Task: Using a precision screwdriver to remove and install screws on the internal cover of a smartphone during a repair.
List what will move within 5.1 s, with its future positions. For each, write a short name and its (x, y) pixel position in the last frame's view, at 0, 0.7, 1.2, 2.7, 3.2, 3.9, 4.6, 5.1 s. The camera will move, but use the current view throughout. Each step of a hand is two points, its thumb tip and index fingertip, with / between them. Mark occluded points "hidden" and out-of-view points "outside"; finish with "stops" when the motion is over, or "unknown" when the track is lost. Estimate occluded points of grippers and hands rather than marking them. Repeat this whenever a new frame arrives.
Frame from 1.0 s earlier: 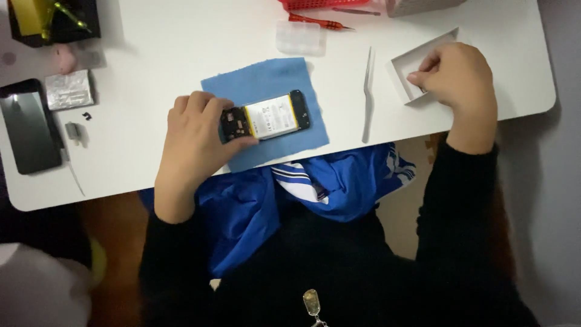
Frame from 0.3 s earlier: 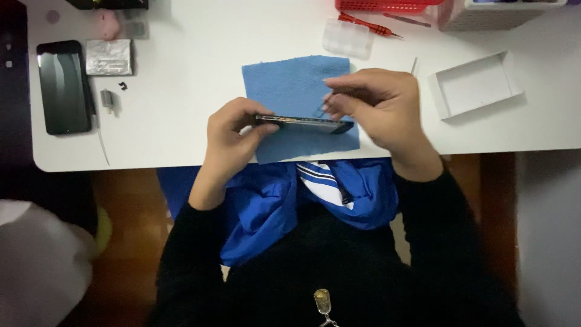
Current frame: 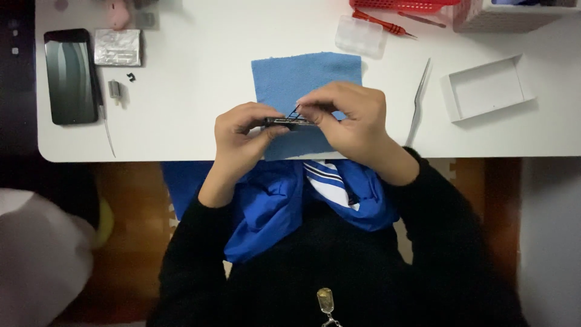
smartphone with exposed battery: (307, 122) (294, 126) (287, 128) (313, 120) (322, 106) (316, 109) (314, 111) (307, 118)
small black SIM tray: (294, 112) (284, 119) hidden (392, 89) (411, 91) stops
black phone back cover: hidden hidden hidden hidden outside outside (351, 22) (313, 114)
left hand: (288, 127)/(281, 116) (288, 129)/(283, 118) (289, 130)/(282, 117) (283, 123)/(279, 114) (296, 104)/(290, 93) (299, 136)/(293, 85) (296, 139)/(288, 81) (297, 141)/(279, 71)
right hand: (299, 106)/(298, 102) (292, 112)/(287, 115) (292, 119)/(282, 120) (398, 77)/(394, 69) (414, 79)/(407, 75) unknown

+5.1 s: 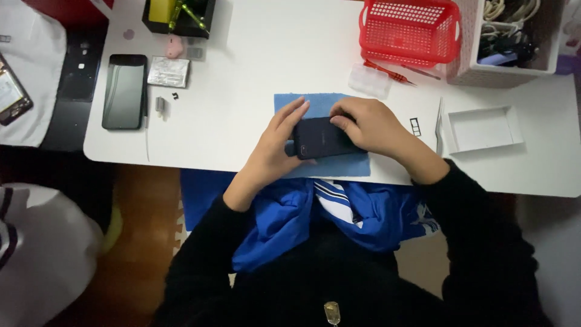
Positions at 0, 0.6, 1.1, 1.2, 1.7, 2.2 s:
smartphone with exposed battery: (325, 141) (319, 127) (316, 137) (319, 141) (320, 144) (316, 116)
black phone back cover: (330, 137) (320, 127) (318, 136) (321, 140) (323, 143) (317, 117)
left hand: (313, 161)/(306, 99) (297, 134)/(294, 123) (310, 136)/(311, 126) (315, 139)/(317, 130) (315, 143)/(314, 131) (311, 122)/(310, 112)
right hand: (332, 115)/(330, 113) (332, 116)/(331, 114) (319, 142)/(319, 128) (326, 146)/(327, 131) (327, 148)/(331, 136) (330, 102)/(334, 101)

